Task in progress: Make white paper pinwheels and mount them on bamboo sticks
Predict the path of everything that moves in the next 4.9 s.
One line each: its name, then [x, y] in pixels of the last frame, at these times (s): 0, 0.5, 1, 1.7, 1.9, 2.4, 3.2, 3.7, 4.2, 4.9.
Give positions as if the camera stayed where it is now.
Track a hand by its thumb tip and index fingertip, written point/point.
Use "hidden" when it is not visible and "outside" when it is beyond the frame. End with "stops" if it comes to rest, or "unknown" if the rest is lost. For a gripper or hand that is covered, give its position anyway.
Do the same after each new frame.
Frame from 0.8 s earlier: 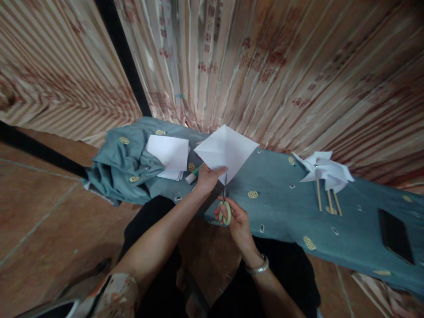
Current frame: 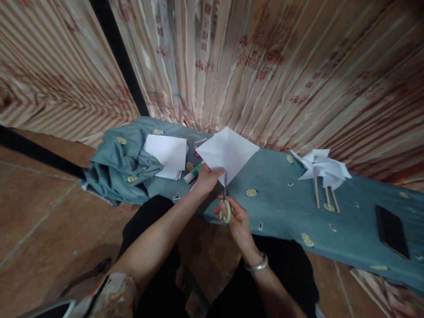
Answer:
creased white paper square: [227, 154] [228, 154] [231, 157] [232, 159] [233, 158] [233, 161] [236, 164] [233, 164] [237, 167] [238, 168]
scissors with light green handles: [225, 199] [225, 200] [227, 199] [227, 200] [228, 200] [230, 200] stops
left hand: [227, 170]/[223, 168] [228, 171]/[224, 169] [231, 174]/[227, 172] [230, 175]/[227, 173] [231, 175]/[226, 173] [232, 178]/[228, 176] [233, 180]/[228, 175] [231, 174]/[227, 173] [232, 178]/[228, 174] [233, 178]/[228, 175]
right hand: [219, 204]/[217, 198] [220, 203]/[218, 198] [222, 202]/[220, 197] [223, 202]/[221, 198] [222, 204]/[221, 199] [226, 202]/[222, 199] [226, 201]/[223, 199] [225, 202]/[222, 201] [228, 202]/[225, 206] [227, 201]/[223, 203]

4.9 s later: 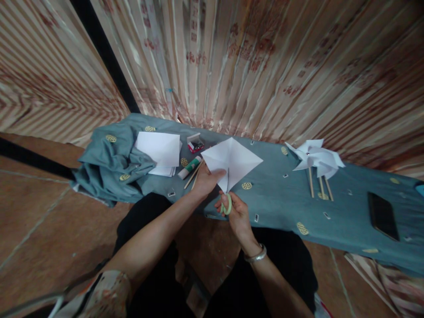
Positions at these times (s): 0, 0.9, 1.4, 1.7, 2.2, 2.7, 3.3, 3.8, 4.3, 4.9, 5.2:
creased white paper square: [231, 162] [211, 147] [243, 194] [249, 189] [252, 177] [242, 176] [223, 151] [229, 157] stops
scissors with light green handles: [227, 194] [239, 213] [278, 194] [279, 193] [279, 191] [271, 188] [237, 208] stops
left hand: [227, 172]/[222, 168] [211, 158]/[207, 155] [231, 194]/[233, 188] [238, 188]/[237, 180] [239, 184]/[238, 181] [232, 175]/[229, 170] [213, 152]/[210, 150] [219, 157]/[217, 155] stops
right hand: [221, 195]/[218, 197] [236, 213]/[228, 212] [269, 196]/[267, 190] [263, 195]/[266, 191] [265, 188]/[269, 186] [257, 188]/[260, 187] [233, 213]/[225, 207] stops

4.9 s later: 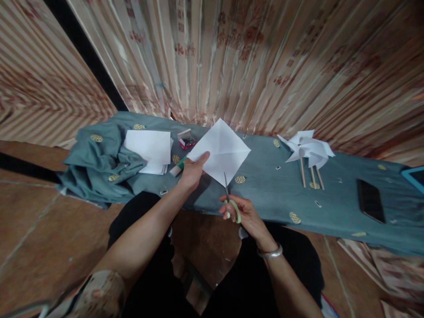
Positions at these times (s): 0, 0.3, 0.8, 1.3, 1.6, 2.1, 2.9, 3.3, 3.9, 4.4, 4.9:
creased white paper square: [219, 152] [219, 152] [218, 152] [222, 155] [221, 154] [224, 157] [225, 160] [226, 160] [224, 159] [223, 166] [233, 190]
scissors with light green handles: [229, 200] [229, 199] [229, 199] [230, 197] [230, 197] [231, 197] [231, 195] [231, 194] [229, 196] [281, 189] [266, 189]
left hand: [210, 153]/[208, 151] [210, 152]/[207, 151] [210, 152]/[207, 151] [213, 155]/[211, 155] [213, 155]/[210, 155] [215, 157]/[212, 158] [217, 160]/[214, 156] [218, 160]/[215, 158] [215, 159]/[212, 156] [215, 162]/[212, 158] [228, 179]/[223, 175]
right hand: [224, 205]/[219, 201] [223, 205]/[220, 202] [222, 208]/[220, 202] [223, 205]/[221, 200] [223, 204]/[221, 199] [224, 202]/[222, 199] [224, 200]/[222, 198] [223, 198]/[221, 197] [224, 200]/[220, 199] [273, 195]/[266, 186] [252, 196]/[254, 186]

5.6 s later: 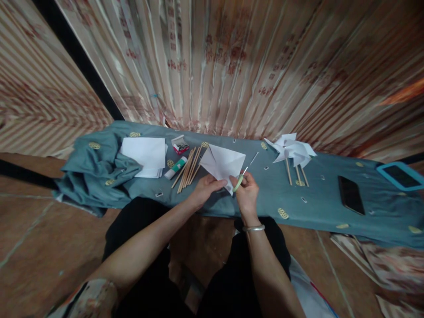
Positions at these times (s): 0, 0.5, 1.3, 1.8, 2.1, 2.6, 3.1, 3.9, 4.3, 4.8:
creased white paper square: [224, 166] [212, 161] [201, 149] [204, 152] stops
scissors with light green handles: [243, 174] [233, 173] [211, 198] [211, 195] stops
left hand: [229, 182]/[228, 176] [215, 172]/[209, 163] [205, 161]/[199, 158] [207, 164]/[202, 159] [208, 165]/[202, 160] [208, 165]/[202, 161] [207, 165]/[202, 158] [207, 164]/[202, 158] [207, 164]/[201, 157] [207, 165]/[201, 165]
right hand: [231, 177]/[237, 172] [221, 175]/[226, 173] [205, 200]/[202, 201] [205, 196]/[201, 198] [204, 196]/[201, 198] [204, 196]/[201, 198] [204, 197]/[203, 200] [201, 198]/[203, 200] stops

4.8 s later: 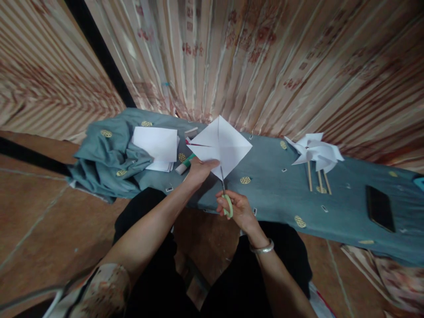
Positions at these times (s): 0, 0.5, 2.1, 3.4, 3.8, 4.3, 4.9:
creased white paper square: [220, 147] [224, 150] [229, 156] [228, 159] [220, 151] [224, 155] [241, 177]
scissors with light green handles: [225, 194] [227, 193] [231, 190] [230, 191] [229, 196] [282, 184] [275, 184]
left hand: [222, 163]/[216, 162] [224, 166]/[219, 160] [227, 172]/[222, 167] [228, 173]/[223, 168] [224, 166]/[218, 160] [220, 169]/[218, 163] [232, 173]/[232, 175]
right hand: [215, 199]/[216, 200] [217, 197]/[218, 199] [220, 193]/[221, 195] [219, 193]/[222, 197] [222, 198]/[219, 199] [273, 185]/[267, 181] [260, 185]/[263, 180]

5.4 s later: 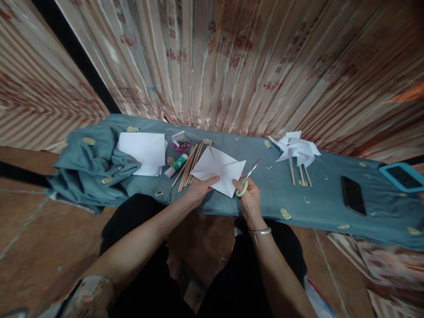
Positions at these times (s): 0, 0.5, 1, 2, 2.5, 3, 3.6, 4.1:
creased white paper square: [219, 170] [202, 150] [211, 156] [210, 156] [212, 158] [214, 161] [216, 163] hidden
scissors with light green handles: [246, 179] [229, 200] [227, 197] [226, 197] [227, 196] stops
left hand: [222, 178]/[218, 170] [206, 160]/[198, 149] [211, 166]/[203, 152] [211, 166]/[203, 153] [212, 169]/[206, 155] [215, 171]/[208, 158] [216, 173]/[212, 163] unknown
right hand: [233, 180]/[238, 178] [226, 201]/[218, 205] [222, 199]/[217, 204] [220, 202]/[218, 205] [220, 201]/[219, 205] [219, 199]/[218, 203] stops

